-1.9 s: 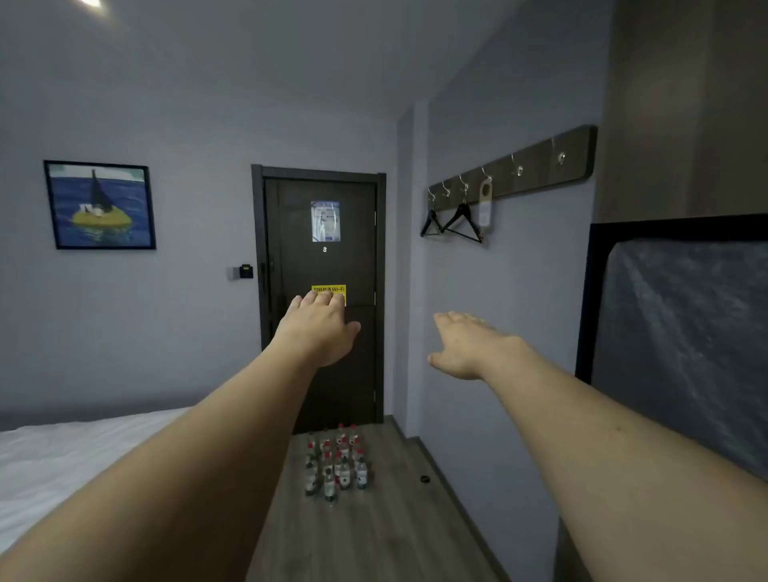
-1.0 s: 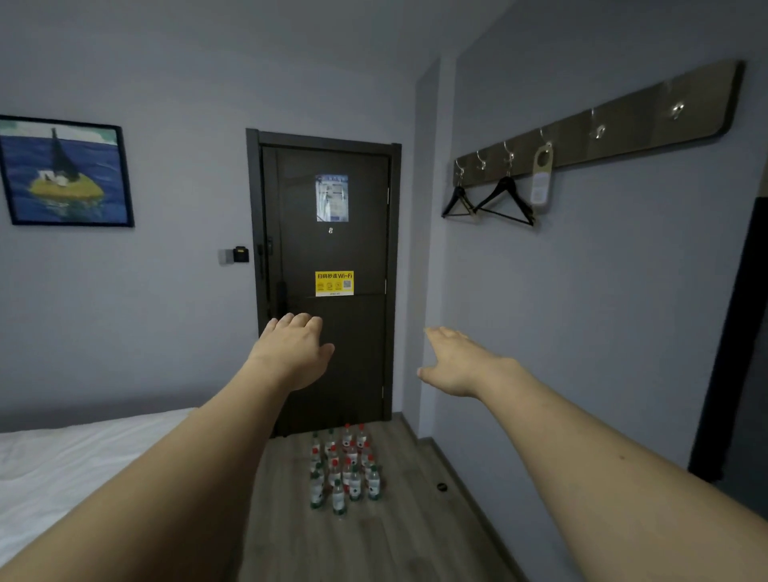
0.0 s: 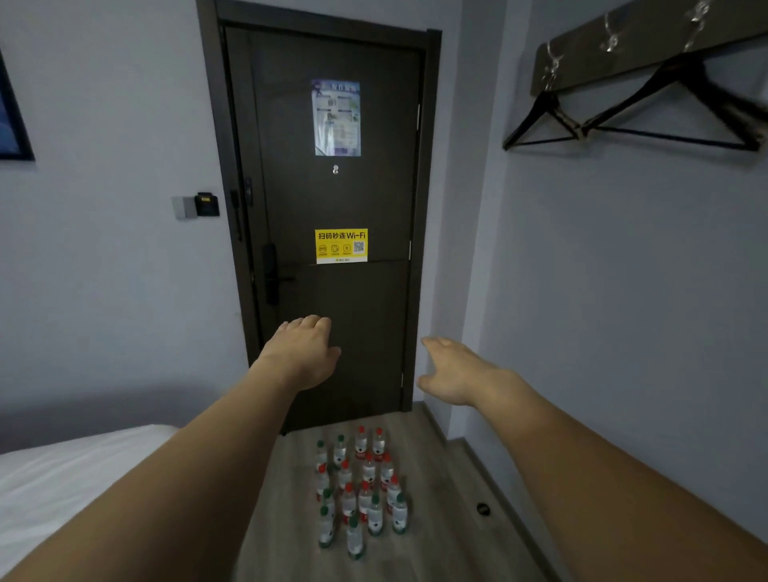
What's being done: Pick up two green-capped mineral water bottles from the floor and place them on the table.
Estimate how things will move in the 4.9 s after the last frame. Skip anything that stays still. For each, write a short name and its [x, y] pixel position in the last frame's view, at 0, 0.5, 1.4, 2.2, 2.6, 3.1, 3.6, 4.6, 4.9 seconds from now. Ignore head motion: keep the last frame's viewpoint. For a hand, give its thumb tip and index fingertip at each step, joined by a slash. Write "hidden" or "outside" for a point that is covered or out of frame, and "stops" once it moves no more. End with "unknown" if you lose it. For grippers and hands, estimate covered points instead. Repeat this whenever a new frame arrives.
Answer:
green-capped water bottle: [325, 527] [325, 527] [325, 527] [326, 529] [327, 530] [329, 517] [346, 381] [413, 321] [449, 329]
green-capped water bottle: [355, 536] [355, 536] [355, 536] [355, 536] [351, 539] [351, 520] [376, 394] [456, 349] [487, 362]
left hand: [338, 347]/[328, 319] [333, 306]/[328, 290] [338, 363]/[335, 354] [334, 512]/[329, 502] [327, 515]/[324, 507] [332, 495]/[325, 495] [350, 357]/[344, 358] [422, 295]/[417, 292] [457, 301]/[452, 300]
right hand: [417, 377]/[421, 332] [383, 322]/[390, 297] [364, 378]/[367, 367] [356, 508]/[361, 498] [348, 525]/[353, 523] [349, 505]/[354, 500] [371, 374]/[377, 372] [457, 317]/[464, 320] [489, 327]/[495, 331]

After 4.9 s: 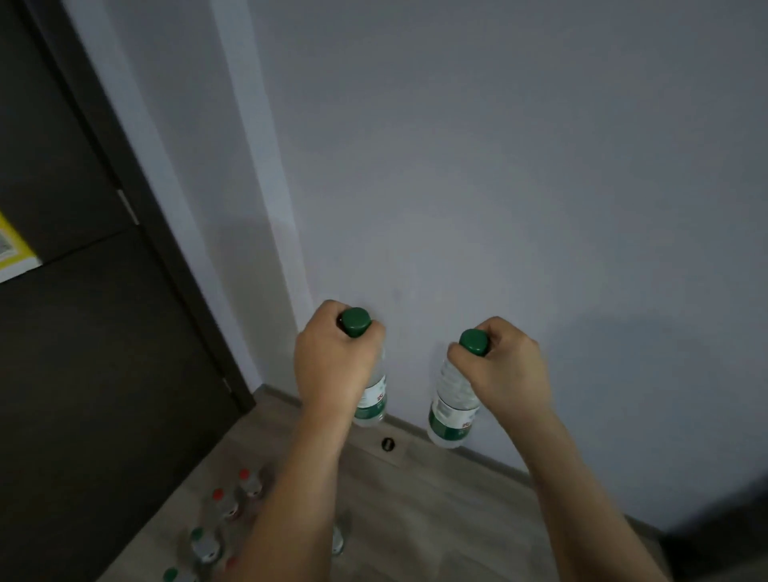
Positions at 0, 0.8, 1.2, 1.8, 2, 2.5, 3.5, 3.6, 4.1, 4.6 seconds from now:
green-capped water bottle: [368, 378] outside outside hidden hidden hidden hidden hidden hidden hidden
green-capped water bottle: [456, 394] outside hidden hidden hidden hidden hidden hidden hidden hidden
left hand: [370, 326]/[358, 329] outside outside unknown
right hand: [457, 349]/[473, 352] outside unknown

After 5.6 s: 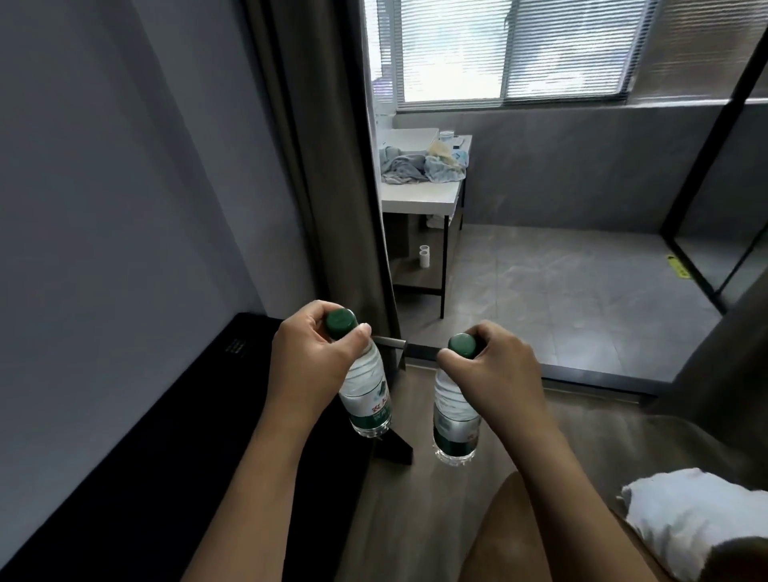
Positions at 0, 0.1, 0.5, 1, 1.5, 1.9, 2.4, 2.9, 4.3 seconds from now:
green-capped water bottle: [362, 378] [355, 362] [297, 321] [247, 299] [210, 293] [209, 304] [206, 306] [193, 299] hidden
green-capped water bottle: [457, 402] [447, 382] [371, 327] [310, 304] [241, 297] [233, 304] [232, 306] [224, 293] hidden
left hand: [366, 326]/[353, 328] [358, 315]/[345, 317] [308, 296]/[296, 296] [255, 287]/[245, 289] [207, 306]/[199, 310] [209, 318]/[200, 321] [211, 318]/[199, 318] [136, 371]/[113, 372] unknown
right hand: [445, 354]/[460, 358] [435, 336]/[451, 341] [369, 294]/[378, 294] [300, 280]/[310, 279] [236, 292]/[238, 290] [225, 302]/[229, 299] [226, 308]/[228, 300] [173, 328]/[161, 310] unknown

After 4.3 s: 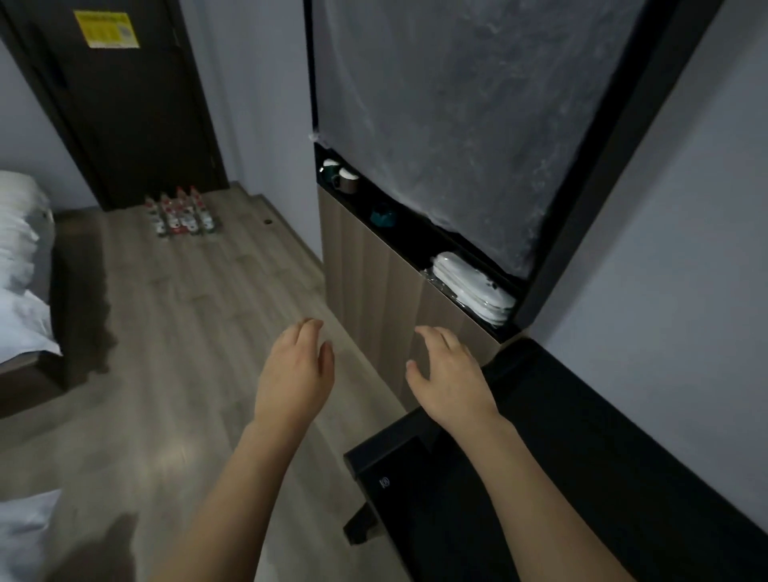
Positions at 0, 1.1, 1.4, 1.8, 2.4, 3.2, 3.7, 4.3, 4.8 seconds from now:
left hand: [326, 342]/[317, 322] [173, 183]/[170, 176] [171, 160]/[168, 154] [156, 126]/[153, 123] [112, 95]/[112, 94] [125, 85]/[124, 83] [125, 88]/[125, 86] [176, 188]/[177, 186] [189, 215]/[188, 213]
right hand: [409, 359]/[418, 322] [226, 196]/[235, 183] [214, 169]/[222, 160] [194, 134]/[201, 126] [146, 107]/[153, 101] [151, 90]/[156, 87] [146, 91]/[152, 91] [190, 187]/[192, 186] [201, 211]/[204, 210]

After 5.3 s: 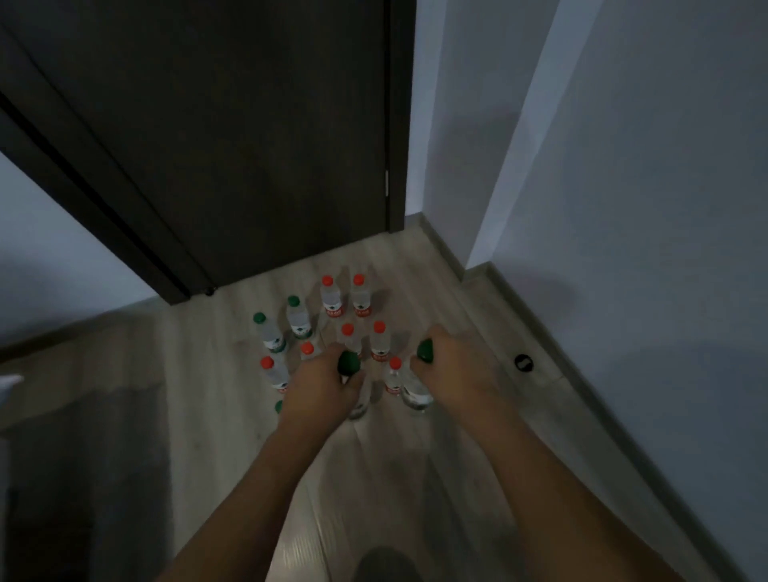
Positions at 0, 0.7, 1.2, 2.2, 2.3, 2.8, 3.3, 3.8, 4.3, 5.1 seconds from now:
green-capped water bottle: [418, 379] outside hidden hidden hidden hidden hidden hidden hidden hidden

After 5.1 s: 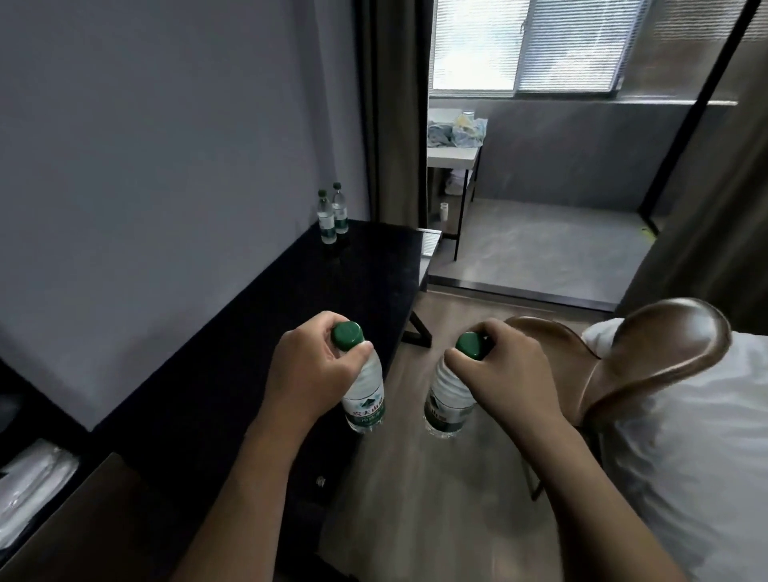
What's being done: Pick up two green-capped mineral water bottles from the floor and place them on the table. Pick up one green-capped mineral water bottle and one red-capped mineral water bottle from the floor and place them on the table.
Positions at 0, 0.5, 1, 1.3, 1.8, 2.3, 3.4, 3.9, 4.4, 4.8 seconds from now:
green-capped water bottle: [361, 383] [368, 312] [366, 262] [349, 252] [317, 258] [303, 269] [298, 258] [298, 258] hidden hidden
green-capped water bottle: [451, 389] [434, 333] [413, 281] [391, 267] [349, 269] [322, 282] [319, 265] [319, 265] hidden hidden
left hand: [368, 347]/[356, 344] [385, 253]/[378, 251] [376, 205]/[372, 204] [355, 199]/[350, 199] [318, 205]/[312, 206] [303, 222]/[298, 221] [269, 243]/[251, 242] [250, 357]/[223, 369] outside outside
right hand: [451, 353]/[464, 352] [439, 249]/[446, 251] [415, 199]/[419, 200] [385, 190]/[389, 190] [341, 194]/[343, 194] [315, 210]/[316, 208] [288, 217]/[276, 204] [262, 300]/[234, 287] [253, 473]/[198, 482] outside

